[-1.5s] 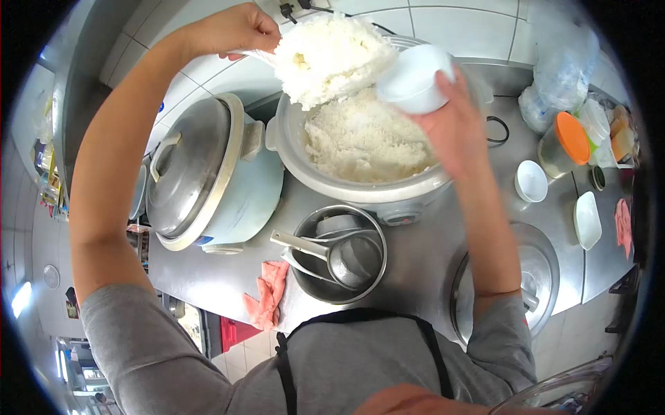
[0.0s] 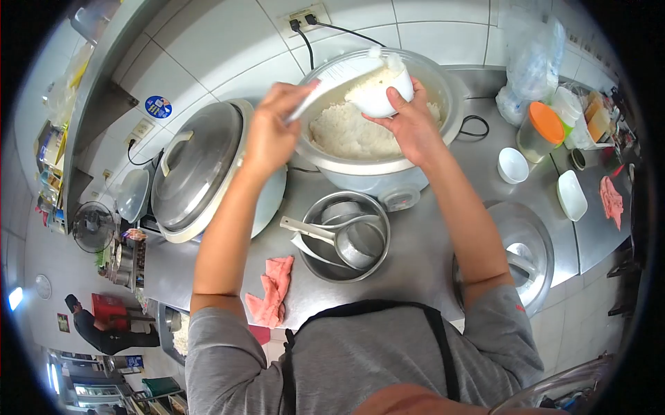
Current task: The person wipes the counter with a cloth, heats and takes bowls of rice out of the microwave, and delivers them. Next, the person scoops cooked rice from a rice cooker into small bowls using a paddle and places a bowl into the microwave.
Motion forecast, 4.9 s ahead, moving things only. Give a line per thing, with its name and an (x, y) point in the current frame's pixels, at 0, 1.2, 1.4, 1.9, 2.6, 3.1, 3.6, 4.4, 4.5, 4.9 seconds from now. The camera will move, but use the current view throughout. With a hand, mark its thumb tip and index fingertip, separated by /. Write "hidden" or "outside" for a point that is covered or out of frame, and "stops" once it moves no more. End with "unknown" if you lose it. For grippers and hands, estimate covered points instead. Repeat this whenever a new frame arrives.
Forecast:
white rice paddle: (330, 81) (337, 94) (327, 98) (329, 96) (311, 92) (309, 102) (293, 111) (322, 124) (306, 118) (315, 118)
small white rice bowl: (380, 90) (382, 103) (378, 103) (378, 106) (376, 94) (371, 98) (368, 109) (366, 128) (361, 130) (377, 131)
left hand: (293, 121)/(319, 82) (303, 127)/(332, 93) (299, 128)/(325, 94) (302, 127)/(325, 96) (335, 143)/(320, 107) (308, 143)/(308, 110) (292, 139)/(283, 118) (290, 155)/(322, 116) (275, 144)/(307, 104) (277, 137)/(310, 105)
right hand: (392, 84)/(398, 77) (399, 103)/(398, 73) (397, 106)/(398, 73) (406, 114)/(397, 71) (360, 129)/(410, 69) (354, 138)/(396, 70) (358, 142)/(387, 75) (360, 161)/(377, 79) (359, 161)/(373, 81) (382, 146)/(370, 89)

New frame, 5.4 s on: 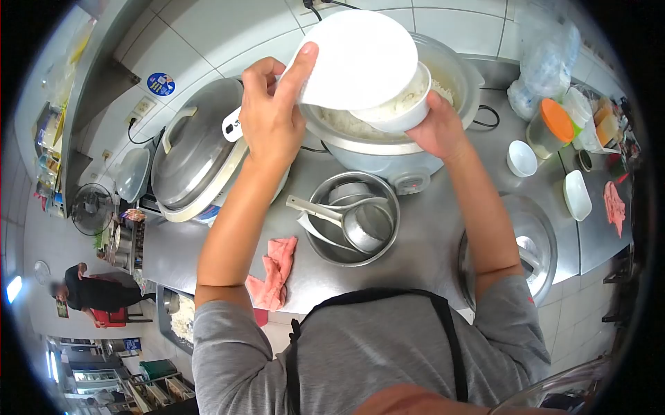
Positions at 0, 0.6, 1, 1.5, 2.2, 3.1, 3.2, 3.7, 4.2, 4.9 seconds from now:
white rice paddle: (335, 71) (340, 78) (309, 111) (307, 192) (318, 183) (323, 201) stops
small white rice bowl: (400, 106) (391, 112) (400, 121) (417, 253) (423, 272) (388, 298) (349, 304) (227, 337) (226, 281) (221, 281)
steel rice cooker lid: (516, 252) (516, 252) (516, 252) (516, 252) (516, 252) (437, 118) (410, 95) (371, 77) (388, 52) (389, 89)
left hand: (295, 93)/(325, 54) (323, 104)/(331, 79) (295, 142)/(298, 126) (291, 205)/(302, 190) (362, 196)/(371, 186) (381, 324)/(398, 270) (353, 330)/(347, 273) (244, 347)/(204, 322) (235, 293)/(202, 262) (228, 292)/(199, 260)
right hand: (430, 89)/(393, 65) (436, 120)/(385, 79) (441, 143)/(396, 90) (419, 288)/(435, 223) (489, 277)/(501, 249) (461, 65)/(447, 47) (413, 47)/(401, 33) (381, 34)/(370, 23) (390, 11)/(380, 3) (394, 41)/(383, 35)

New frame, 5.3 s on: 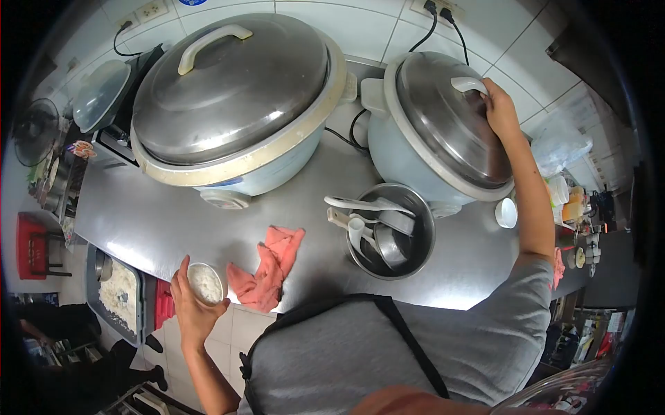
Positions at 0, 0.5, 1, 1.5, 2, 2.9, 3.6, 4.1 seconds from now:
small white rice bowl: (205, 284) (215, 261) (176, 220) (176, 220) (176, 218) (111, 127) hidden hidden
black microwave door: (106, 150) (106, 150) (106, 150) (107, 150) (92, 172) (84, 195) (98, 154) (98, 154)
left hand: (224, 302)/(185, 258) (224, 285)/(193, 244) (111, 184)/(109, 181) (111, 138)/(110, 143) (94, 195)/(90, 198) (74, 246)/(73, 241) (99, 232)/(97, 218) (98, 262)/(97, 252)
right hand: (483, 94)/(480, 82) (488, 112)/(503, 81) (301, 263)/(305, 240) (204, 268)/(208, 241) (171, 241)/(186, 200) (104, 139)/(115, 113) (133, 180)/(137, 178) (146, 142)/(139, 152)

